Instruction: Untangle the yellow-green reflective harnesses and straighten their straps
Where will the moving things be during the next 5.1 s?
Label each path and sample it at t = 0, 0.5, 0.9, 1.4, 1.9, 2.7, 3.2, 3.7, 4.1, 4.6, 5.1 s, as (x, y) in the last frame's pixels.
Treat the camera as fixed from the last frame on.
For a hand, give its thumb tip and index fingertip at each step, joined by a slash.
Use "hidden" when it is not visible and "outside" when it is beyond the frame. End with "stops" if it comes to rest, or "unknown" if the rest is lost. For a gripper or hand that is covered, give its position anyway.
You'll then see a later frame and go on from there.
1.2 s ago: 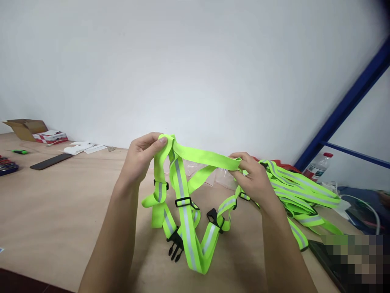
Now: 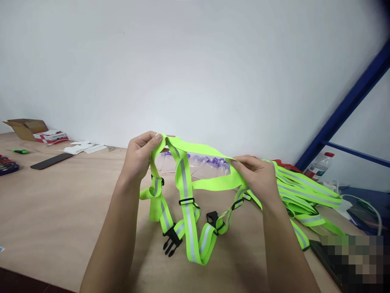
yellow-green reflective harness: (186, 189) (193, 199) (210, 206) (214, 209) (217, 201) (195, 192) (184, 182) (190, 183) (188, 194) (186, 195) (193, 202)
left hand: (164, 135)/(165, 144) (167, 139)/(161, 147) (206, 184)/(206, 175) (220, 194)/(199, 204) (219, 167)/(223, 171) (186, 137)/(194, 131) (182, 135)/(181, 120) (180, 144)/(182, 136) (188, 152)/(196, 143) (197, 154)/(195, 135) (205, 187)/(203, 182)
right hand: (231, 161)/(229, 161) (243, 168)/(242, 175) (254, 156)/(251, 170) (261, 153)/(253, 169) (259, 152)/(255, 160) (215, 164)/(220, 170) (203, 180)/(199, 158) (227, 166)/(220, 171) (218, 178)/(226, 193) (190, 188)/(187, 170) (201, 171)/(205, 192)

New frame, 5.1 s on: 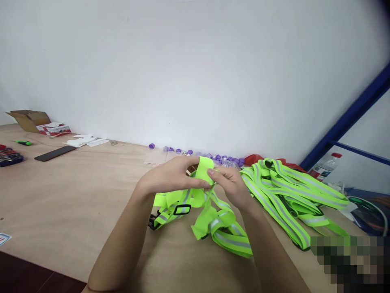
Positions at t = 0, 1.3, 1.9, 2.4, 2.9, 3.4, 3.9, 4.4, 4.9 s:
yellow-green reflective harness: (198, 199) (202, 203) (186, 200) (159, 195) (174, 211) (187, 199) (183, 208) (188, 208) (192, 200)
left hand: (210, 185)/(209, 180) (142, 115)/(137, 103) (71, 67)/(36, 49) outside (90, 95)/(87, 97) (137, 165)/(113, 170) (149, 197)/(145, 201) (183, 189)/(186, 188) (186, 181)/(186, 175)
right hand: (206, 169)/(210, 190) (248, 200)/(239, 204) (275, 187)/(267, 187) unknown

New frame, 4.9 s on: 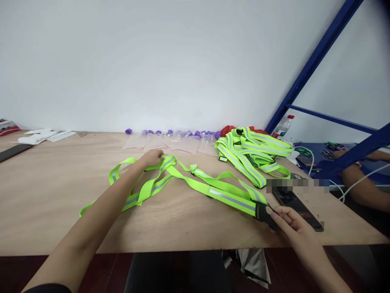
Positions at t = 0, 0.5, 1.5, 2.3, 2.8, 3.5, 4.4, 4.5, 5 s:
yellow-green reflective harness: (174, 172) (172, 175) (164, 179) (171, 178) (177, 183) (178, 175) (174, 176) (174, 175) (177, 174)
left hand: (167, 158)/(167, 153) (238, 217)/(233, 187) (204, 173)/(205, 167) (225, 189)/(225, 182) (180, 167)/(185, 163) (175, 163)/(174, 159) (171, 163)/(174, 158) (171, 162)/(173, 159) (168, 166)/(171, 161)
right hand: (271, 211)/(274, 213) (250, 195)/(253, 191) (215, 201)/(212, 194) (227, 205)/(239, 179) (270, 209)/(280, 200) (266, 204)/(267, 202) (181, 170)/(174, 156) (180, 171)/(175, 160) (186, 167)/(190, 166)

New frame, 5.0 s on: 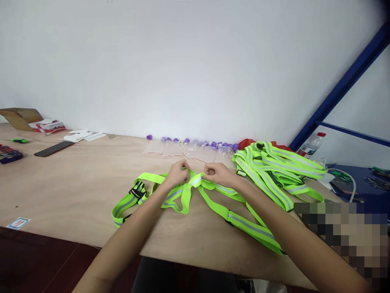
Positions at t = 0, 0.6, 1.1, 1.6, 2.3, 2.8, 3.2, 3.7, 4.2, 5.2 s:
yellow-green reflective harness: (194, 183) (196, 184) (198, 188) (194, 185) (203, 191) (208, 197) (205, 198) (194, 198) (195, 200) (191, 207)
left hand: (186, 174)/(189, 169) (187, 174)/(193, 171) (198, 184)/(194, 184) (197, 171)/(195, 172) (187, 173)/(193, 173) (183, 169)/(189, 167) (183, 168)/(188, 166) (163, 171)/(159, 169) (139, 184)/(138, 183) (161, 202)/(166, 200)
right hand: (204, 177)/(209, 177) (212, 183)/(216, 190) (208, 174)/(216, 180) (203, 195)/(198, 180) (206, 214)/(200, 220) (202, 236)/(203, 230) (206, 242)/(205, 248) (203, 226)/(196, 218) (205, 226)/(201, 221) (187, 209)/(183, 196)

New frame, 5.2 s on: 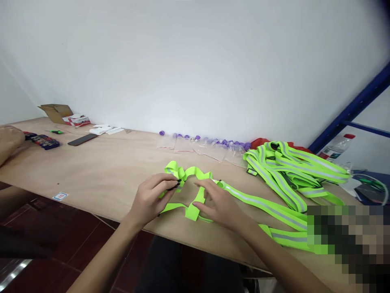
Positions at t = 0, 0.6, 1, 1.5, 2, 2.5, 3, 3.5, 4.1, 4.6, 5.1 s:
yellow-green reflective harness: (201, 195) (198, 201) (208, 196) (221, 204) (209, 208) (207, 203) (210, 202) (227, 202) (209, 185) (213, 180) (226, 176)
left hand: (174, 188)/(179, 186) (185, 199)/(184, 188) (170, 211)/(171, 202) (176, 216)/(181, 202) (192, 182)/(184, 187) (203, 179)/(195, 178) (203, 177)/(198, 176) (196, 168)/(195, 167) (179, 146)/(177, 148) (175, 138)/(175, 144) (172, 112)/(168, 119)
right hand: (196, 197)/(193, 185) (199, 196)/(192, 197) (231, 198)/(227, 199) (243, 228)/(233, 227) (239, 205)/(232, 206) (219, 186)/(218, 185) (237, 164)/(238, 163) (259, 156)/(263, 152) (255, 186)/(249, 179) (272, 175)/(274, 174) unknown

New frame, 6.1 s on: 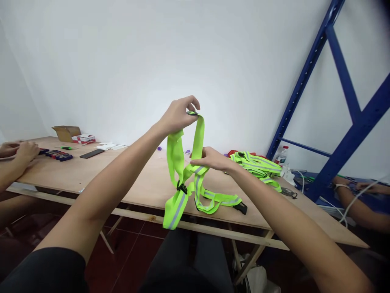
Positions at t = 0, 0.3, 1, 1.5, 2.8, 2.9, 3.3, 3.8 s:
yellow-green reflective harness: (191, 171) (198, 171) (190, 161) (190, 151) (198, 142) (197, 142) (200, 147) (208, 152)
left hand: (195, 119)/(198, 111) (183, 120)/(181, 118) (190, 117)/(188, 120) (174, 119)/(171, 122) (172, 121)/(167, 121) (174, 123)/(168, 123) (172, 130)/(169, 131) (186, 146)/(184, 149)
right hand: (190, 162)/(194, 162) (202, 161)/(214, 162) (194, 166)/(191, 158) (208, 165)/(208, 166) (224, 141)/(227, 145) (222, 143)/(226, 147) (228, 137)/(235, 137) (230, 134)/(236, 135)

